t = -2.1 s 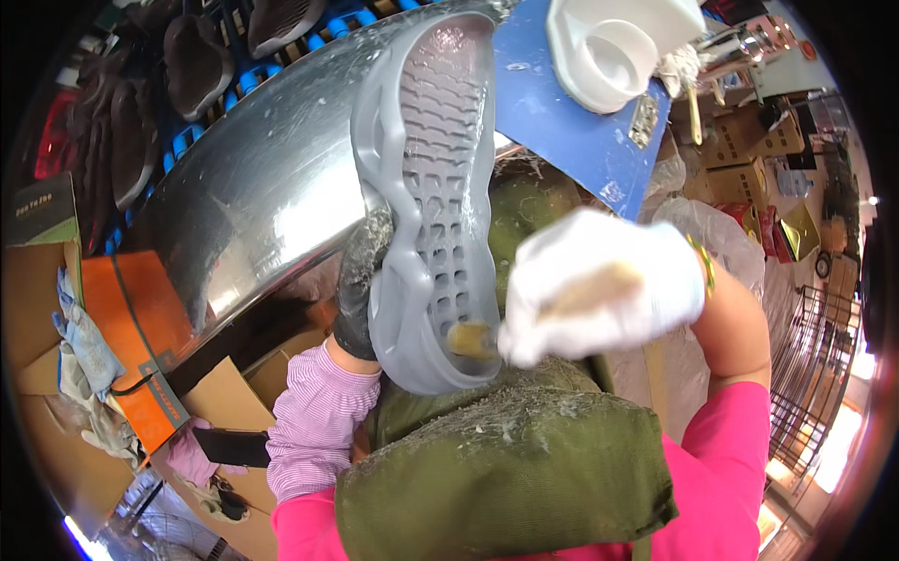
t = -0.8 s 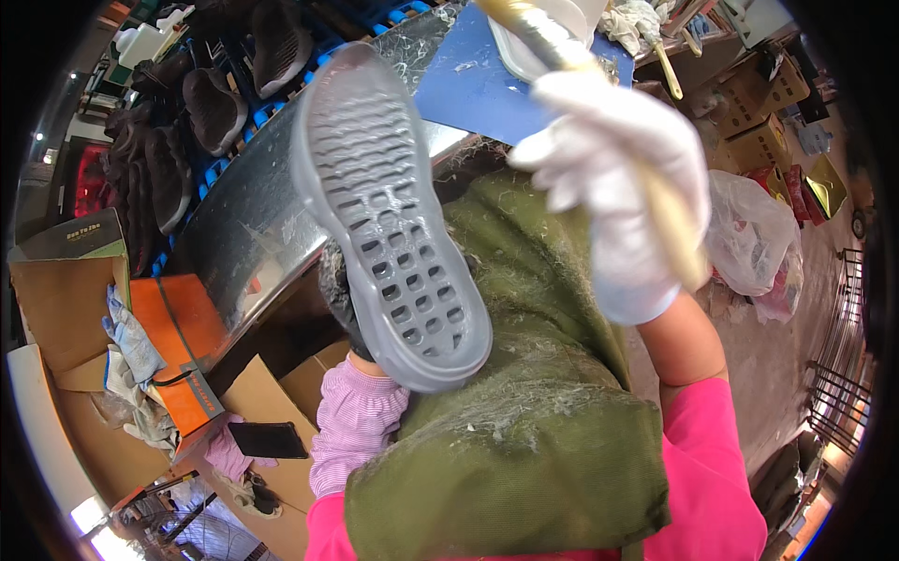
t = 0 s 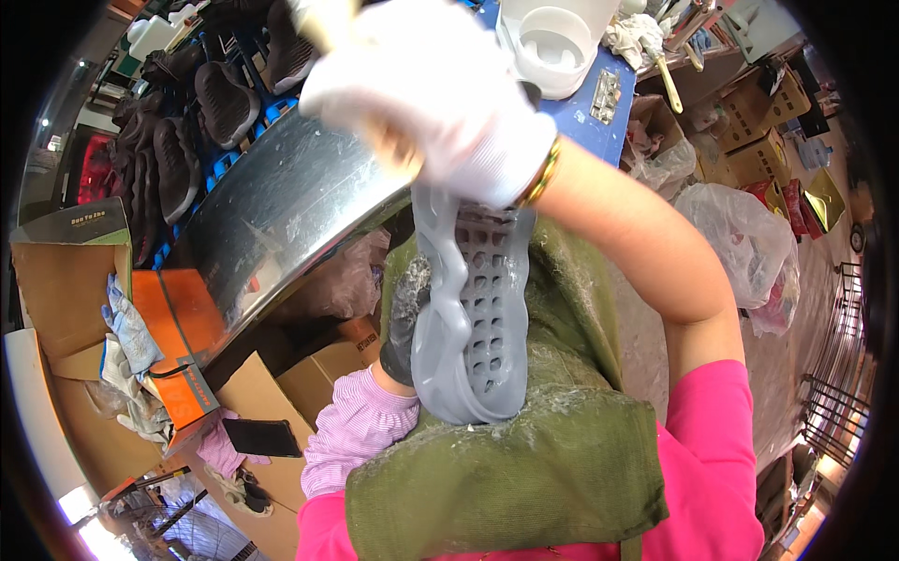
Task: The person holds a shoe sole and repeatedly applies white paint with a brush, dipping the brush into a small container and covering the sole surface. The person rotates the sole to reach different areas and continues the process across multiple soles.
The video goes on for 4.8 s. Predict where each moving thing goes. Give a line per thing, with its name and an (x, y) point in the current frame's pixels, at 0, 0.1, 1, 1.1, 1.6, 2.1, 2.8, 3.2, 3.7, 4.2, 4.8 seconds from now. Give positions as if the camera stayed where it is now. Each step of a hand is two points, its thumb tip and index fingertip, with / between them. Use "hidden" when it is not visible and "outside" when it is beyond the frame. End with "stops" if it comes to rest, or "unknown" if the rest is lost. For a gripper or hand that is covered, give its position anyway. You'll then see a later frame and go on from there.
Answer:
wooden-handled paint brush: (358, 77) (309, 146) outside outside outside outside outside outside outside outside outside
gray shoe sole: (473, 259) (474, 271) (441, 104) (423, 21) (572, 120) (246, 102) (97, 68) hidden hidden hidden hidden
gray shoe sole: (288, 49) (288, 49) (288, 49) (288, 49) (288, 49) (288, 49) (288, 49) (288, 49) (288, 49) (333, 16) (351, 77)
left hand: (461, 258)/(451, 208) (458, 265)/(478, 255) (399, 226)/(439, 201) (398, 168)/(433, 148) (481, 209)/(492, 194) (317, 165)/(322, 148) (228, 43)/(239, 36) unknown
right hand: (353, 115)/(330, 108) (348, 225)/(355, 208) outside outside outside outside outside outside outside outside outside

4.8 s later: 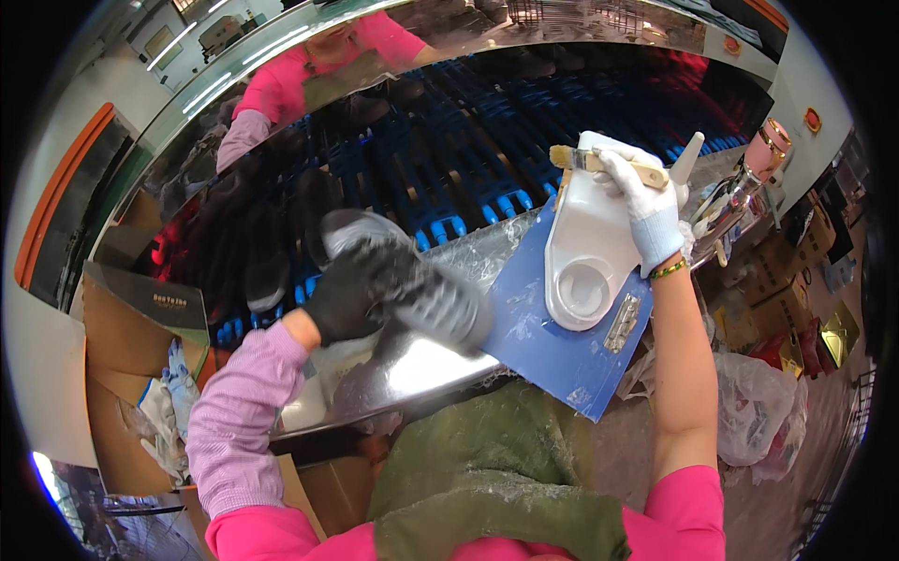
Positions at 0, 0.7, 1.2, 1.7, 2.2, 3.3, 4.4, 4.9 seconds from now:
wooden-handled paint brush: (608, 165) (607, 256) (600, 303) (636, 336) (631, 343) (490, 338) (468, 464) (536, 365)
gray shoe sole: (410, 280) (420, 402) (294, 382) stops
gray shoe sole: (315, 213) (315, 213) (315, 213) (337, 209) (394, 438) (447, 420) (449, 411) (459, 401)
left hand: (385, 308)/(420, 270) (399, 450)/(391, 407) (328, 291)/(315, 248) (326, 213)/(326, 195) (326, 333)/(351, 299) (423, 437)/(455, 428) (432, 425)/(470, 426) (421, 421)/(464, 413)
right hand: (608, 159)/(603, 150) (610, 245)/(603, 238) (606, 297)/(600, 292) (651, 330)/(642, 322) (647, 334)/(630, 315) (478, 328)/(476, 333) (464, 453)/(460, 451) (524, 367)/(524, 359)

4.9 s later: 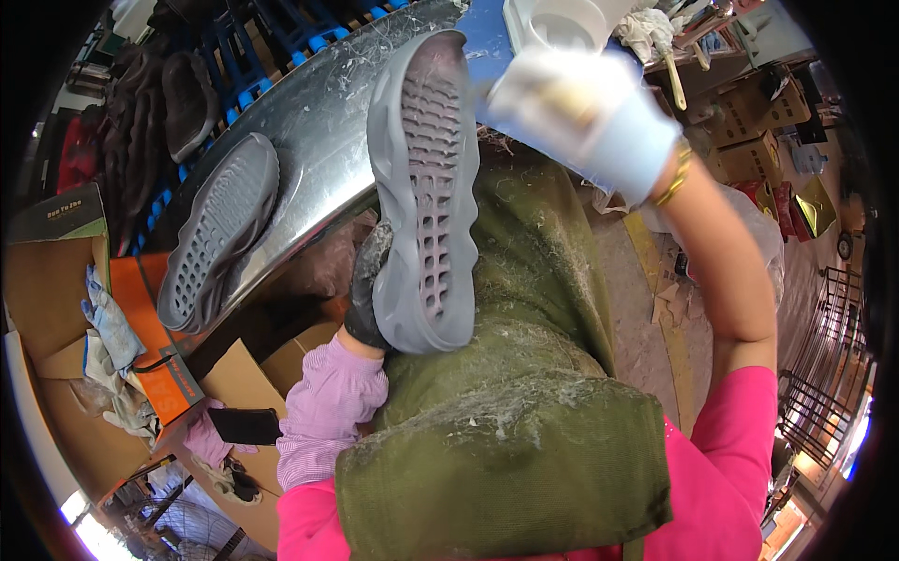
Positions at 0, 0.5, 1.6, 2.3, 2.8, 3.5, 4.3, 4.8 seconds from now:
wooden-handled paint brush: (531, 98) (672, 71) (450, 85) (447, 91) (525, 102) (581, 206) (509, 63) (445, 72)
gray shoe sole: (426, 194) (430, 185) (412, 232) (421, 212) (401, 184) (336, 153) (418, 193) (411, 220)
left hand: (381, 228)/(435, 209) (383, 197)/(459, 172) (386, 251)/(443, 221) (384, 214)/(446, 195) (340, 197)/(419, 170) (345, 242)/(370, 215) (354, 208)/(442, 175) (366, 230)/(426, 208)
right hand: (514, 102)/(512, 95) (673, 59)/(656, 60) (432, 106)/(428, 95) (432, 103)/(436, 92) (501, 110)/(496, 105) (552, 198)/(561, 210) (469, 70)/(467, 79) (418, 82)/(415, 73)

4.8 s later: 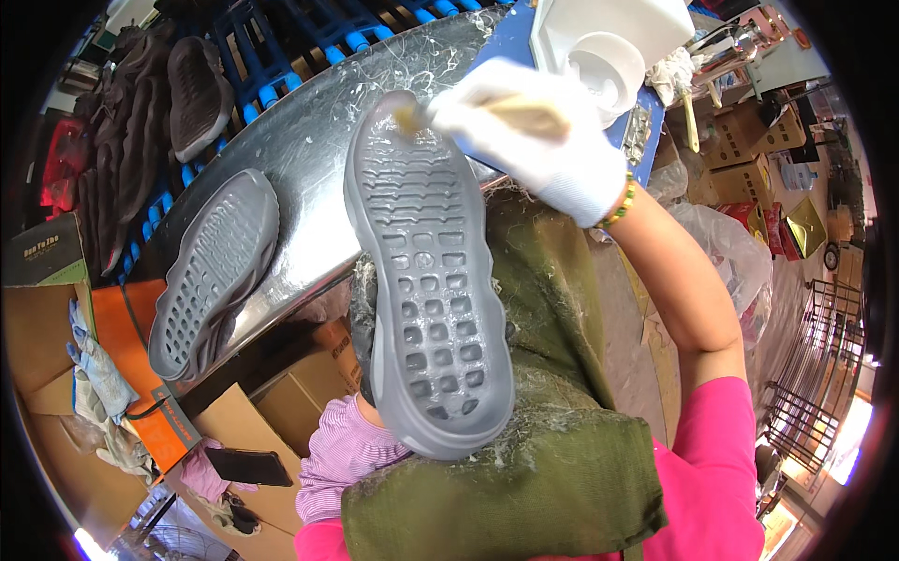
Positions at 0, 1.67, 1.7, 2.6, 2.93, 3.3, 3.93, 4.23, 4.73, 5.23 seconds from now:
wooden-handled paint brush: (480, 118) (464, 400) (457, 383) (677, 1) outside outside outside outside (631, 71) (646, 130)
gray shoe sole: (214, 272) (214, 272) (214, 272) (214, 272) (214, 272) (214, 272) (245, 253) (225, 277) (368, 305) (418, 267)
gray shoe sole: (427, 275) (449, 290) (451, 300) (388, 254) (388, 236) outside hidden hidden hidden hidden
left hand: (379, 286)/(443, 262) (418, 322)/(466, 295) (420, 325)/(468, 297) (338, 320)/(417, 273) (359, 318)/(421, 278) (475, 105)/(625, 55) (278, 155)/(271, 123) (202, 288)/(183, 277) (344, 332)/(364, 298) (375, 313)/(424, 282)
right hand: (450, 128)/(445, 115) (570, 374)/(489, 393) (553, 369)/(478, 388) (739, 43)/outside outside outside outside outside (616, 55)/(607, 54) (664, 114)/(643, 110)

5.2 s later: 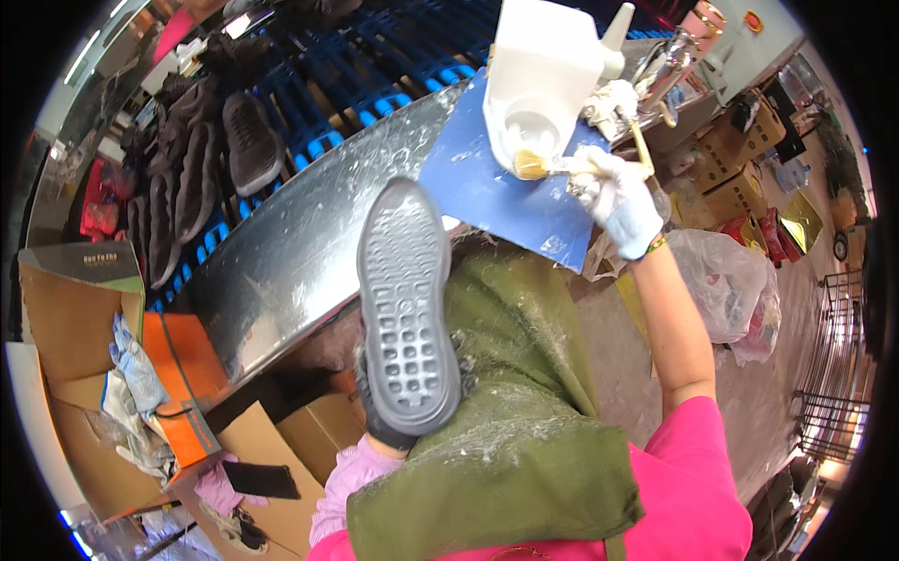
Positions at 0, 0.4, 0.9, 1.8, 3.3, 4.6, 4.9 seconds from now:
wooden-handled paint brush: (579, 165) (419, 298) (427, 267) (531, 176) (426, 205) (488, 287) (527, 305)
gray shoe sole: (406, 304) (409, 304) (407, 308) (408, 298) (404, 321) (388, 284) (339, 268)
left hand: (370, 338)/(407, 312) (384, 347)/(420, 323) (367, 347)/(406, 318) (376, 336)/(411, 313) (359, 337)/(412, 305) (351, 302)/(392, 275) (340, 328)/(368, 306)
right hand: (591, 147)/(574, 148) (406, 302)/(412, 306) (408, 276)/(404, 271) (505, 190)/(508, 177) (412, 219)/(406, 206) (475, 300)/(476, 299) (489, 304)/(491, 312)

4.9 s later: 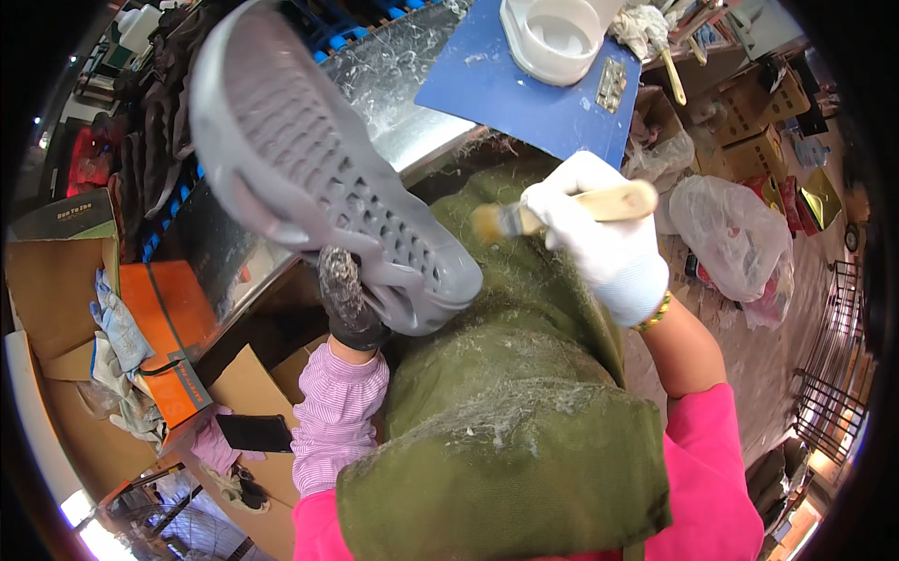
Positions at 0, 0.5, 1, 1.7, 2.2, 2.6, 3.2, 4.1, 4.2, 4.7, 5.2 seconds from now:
wooden-handled paint brush: (565, 210) (572, 197) (436, 111) (405, 207) (637, 145) outside outside outside outside outside (595, 11)
gray shoe sole: (334, 182) (362, 193) (420, 263) (473, 276) (413, 237) (367, 233) (302, 79) hidden hidden hidden hidden
gray shoe sole: (240, 53) (240, 53) (240, 53) (240, 53) (240, 53) (240, 53) (240, 53) (298, 42) (301, 38) (330, 71) (406, 243)
left hand: (334, 247)/(368, 221) (336, 256)/(371, 226) (391, 264)/(404, 218) (445, 278)/(461, 239) (352, 252)/(432, 223) (353, 288)/(380, 254) (204, 189)/(292, 101) (281, 38)/(262, 34) (287, 40)/(270, 38) (337, 68)/(351, 28) (373, 287)/(375, 248)
right hand: (518, 206)/(520, 218) (552, 184)/(538, 192) (430, 211)/(424, 171) (429, 297)/(418, 286) (555, 242)/(599, 196) outside outside outside outside outside outside

